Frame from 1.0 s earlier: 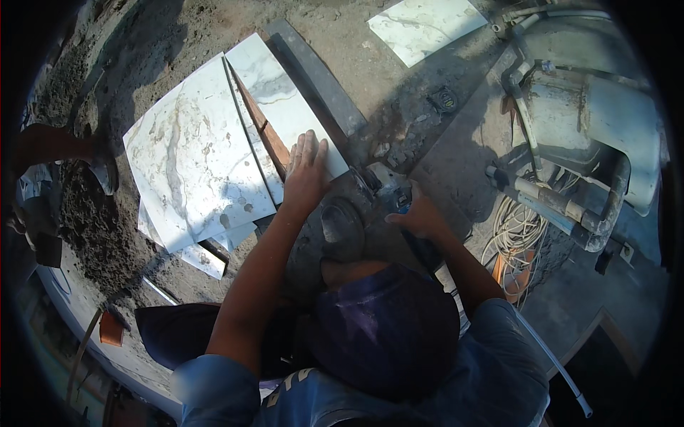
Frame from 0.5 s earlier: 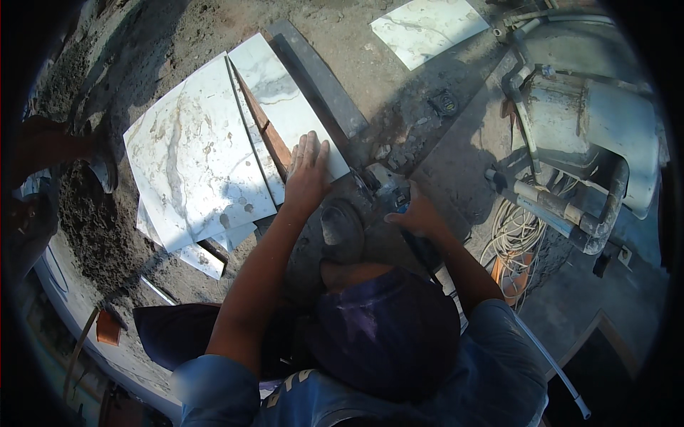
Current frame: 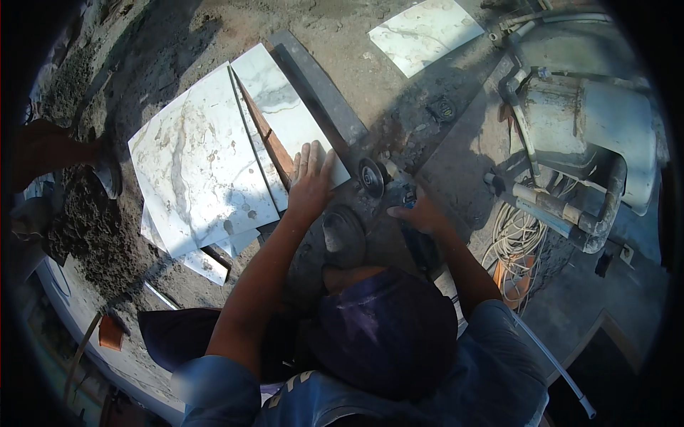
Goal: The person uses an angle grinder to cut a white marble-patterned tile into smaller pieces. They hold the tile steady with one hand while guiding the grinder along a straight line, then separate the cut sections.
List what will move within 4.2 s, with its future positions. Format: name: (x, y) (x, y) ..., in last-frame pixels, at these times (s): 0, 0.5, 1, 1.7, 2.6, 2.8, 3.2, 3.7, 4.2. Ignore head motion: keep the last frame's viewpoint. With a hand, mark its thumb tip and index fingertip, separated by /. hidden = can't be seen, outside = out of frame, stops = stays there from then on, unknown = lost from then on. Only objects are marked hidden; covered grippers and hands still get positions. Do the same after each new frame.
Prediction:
angle grinder: (406, 207) (423, 173) (385, 131) (379, 121) (375, 107) (374, 106) (373, 106) (365, 109) (365, 109)
narrow white marble-patterned tile piece: (286, 112) (280, 105) (272, 93) (254, 80) (261, 104) (262, 105) (262, 107) (253, 108) (157, 44)
left hand: (332, 188)/(335, 153) (335, 182)/(343, 160) (283, 150)/(300, 115) (258, 122)/(267, 89) (291, 166)/(303, 134) (299, 171)/(307, 140) (305, 174)/(310, 148) (297, 172)/(299, 145) (225, 230)/(180, 147)
right hand: (393, 204)/(407, 181) (441, 156)/(413, 168) (380, 112)/(368, 121) (370, 121)/(372, 116) (364, 124)/(385, 112) (368, 126)/(390, 109) (367, 131)/(388, 103) (351, 110)/(347, 115) (240, 56)/(237, 81)

